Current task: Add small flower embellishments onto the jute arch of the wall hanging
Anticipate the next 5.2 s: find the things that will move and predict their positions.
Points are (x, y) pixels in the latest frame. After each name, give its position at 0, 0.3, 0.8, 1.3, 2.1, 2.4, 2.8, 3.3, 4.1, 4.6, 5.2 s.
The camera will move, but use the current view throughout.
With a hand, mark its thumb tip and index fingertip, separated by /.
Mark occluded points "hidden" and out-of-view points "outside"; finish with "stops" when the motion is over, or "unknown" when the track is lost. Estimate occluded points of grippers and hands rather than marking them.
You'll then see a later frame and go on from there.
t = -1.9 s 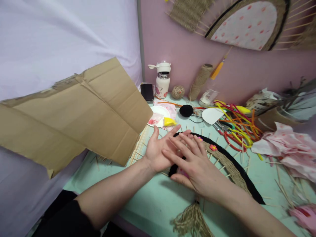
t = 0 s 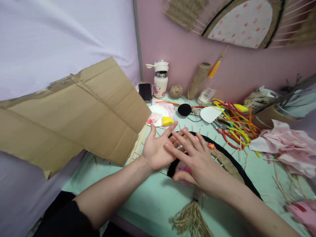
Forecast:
small pink clay ball: hidden (174, 148) (176, 145) (201, 129) hidden hidden hidden hidden hidden hidden hidden
left hand: (155, 124)/(180, 123) (161, 128)/(184, 131) (162, 129)/(185, 133) (160, 127)/(177, 131) (158, 129)/(168, 133) (158, 129)/(168, 133) (159, 129)/(168, 133) (160, 130)/(169, 134) (162, 130)/(170, 134) (164, 131)/(171, 135) (165, 132)/(172, 135)
right hand: (169, 177)/(164, 145) (171, 170)/(168, 139) (181, 145)/(176, 145) (201, 128)/(199, 128) (182, 130)/(181, 132) (183, 131)/(181, 133) (187, 130)/(182, 131) (191, 135)/(183, 133) (195, 135)/(185, 131) (190, 137)/(182, 134) (188, 136)/(181, 134)

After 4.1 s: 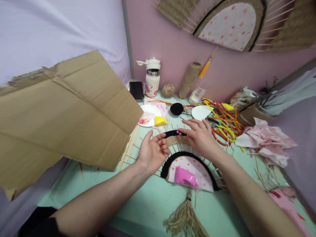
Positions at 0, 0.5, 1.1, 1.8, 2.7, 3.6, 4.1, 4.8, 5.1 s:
left hand: (154, 131)/(163, 135) (156, 132)/(164, 135) (158, 133)/(165, 136) (160, 133)/(165, 136) (176, 135)/(187, 119) (174, 138)/(183, 124) (175, 139)/(183, 126) (173, 137)/(182, 123) (172, 136)/(181, 122)
right hand: (187, 134)/(178, 131) (183, 137)/(175, 133) (181, 136)/(174, 134) (176, 130)/(174, 127) (210, 127)/(204, 119) (204, 132)/(199, 125) (192, 140)/(180, 126) (190, 138)/(180, 128) (187, 140)/(178, 128)

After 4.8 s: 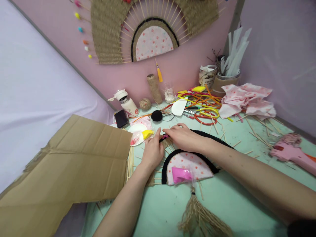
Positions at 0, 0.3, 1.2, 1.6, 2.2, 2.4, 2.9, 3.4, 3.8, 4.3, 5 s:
small pink clay ball: hidden hidden hidden hidden (167, 136) (167, 136) (167, 136) (166, 136) (168, 133) (170, 130) (168, 131)
left hand: (161, 144)/(162, 128) (160, 143)/(161, 128) (161, 143)/(160, 129) (161, 143)/(160, 129) (159, 141)/(159, 129) (158, 140)/(160, 133) (162, 142)/(165, 135) (162, 143)/(165, 134) (165, 142)/(167, 135) stops
right hand: (175, 137)/(164, 133) (174, 139)/(162, 133) (176, 139)/(164, 133) (176, 139)/(164, 133) (177, 133)/(169, 130) (176, 132)/(173, 132) (166, 135)/(169, 135) (169, 135)/(170, 137) (169, 135)/(169, 137) (171, 128)/(172, 130) (168, 129)/(168, 131)

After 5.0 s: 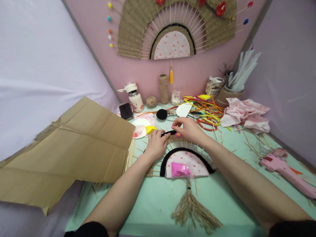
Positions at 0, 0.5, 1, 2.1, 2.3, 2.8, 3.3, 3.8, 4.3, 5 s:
small pink clay ball: (173, 128) (164, 131) hidden hidden (160, 131) (160, 130) (150, 145) (150, 143) hidden hidden
left hand: (168, 139)/(170, 134) (165, 127)/(167, 132) (161, 126)/(161, 131) (162, 127)/(161, 126) (161, 127)/(161, 126) (160, 127)/(160, 125) (148, 131)/(156, 127) (139, 130)/(157, 124) (136, 130)/(156, 124) (136, 130)/(155, 124)
right hand: (173, 126)/(173, 128) (166, 131)/(165, 132) (170, 126)/(167, 126) (173, 125)/(170, 126) (172, 127)/(170, 127) (171, 128)/(169, 129) (168, 131)/(165, 131) (154, 161)/(148, 142) (155, 165)/(148, 144) (157, 165)/(148, 147)

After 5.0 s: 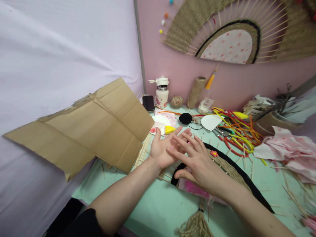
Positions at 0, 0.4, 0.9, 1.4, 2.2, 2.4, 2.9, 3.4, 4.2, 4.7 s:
left hand: (160, 126)/(183, 127) (162, 127)/(183, 128) (164, 130)/(183, 130) (169, 133)/(179, 134) (168, 133)/(179, 134) (168, 133)/(178, 133) (168, 133)/(178, 133) (168, 133)/(178, 133) (168, 132)/(178, 133) (167, 131)/(183, 133)
right hand: (174, 171)/(169, 147) (175, 168)/(170, 146) (187, 149)/(181, 137) (194, 141)/(192, 142) (191, 140)/(188, 141) (191, 141)/(187, 141) (195, 142)/(190, 140) (194, 147)/(189, 142) (194, 146)/(189, 142) (188, 144)/(184, 144)

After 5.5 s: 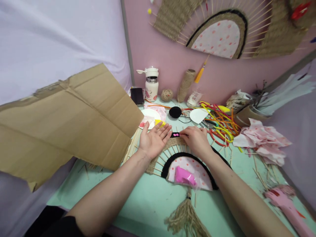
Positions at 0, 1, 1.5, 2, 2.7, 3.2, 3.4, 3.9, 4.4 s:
left hand: (149, 121)/(161, 122) (150, 122)/(161, 123) (151, 122)/(161, 124) (151, 122)/(161, 123) (171, 134)/(173, 132) (192, 178)/(194, 157) (178, 144)/(176, 135) (176, 144)/(174, 133) (176, 144)/(175, 132)
right hand: (182, 133)/(180, 136) (188, 138)/(182, 135) (186, 141)/(181, 138) (186, 141)/(180, 138) (196, 140)/(194, 140) unknown

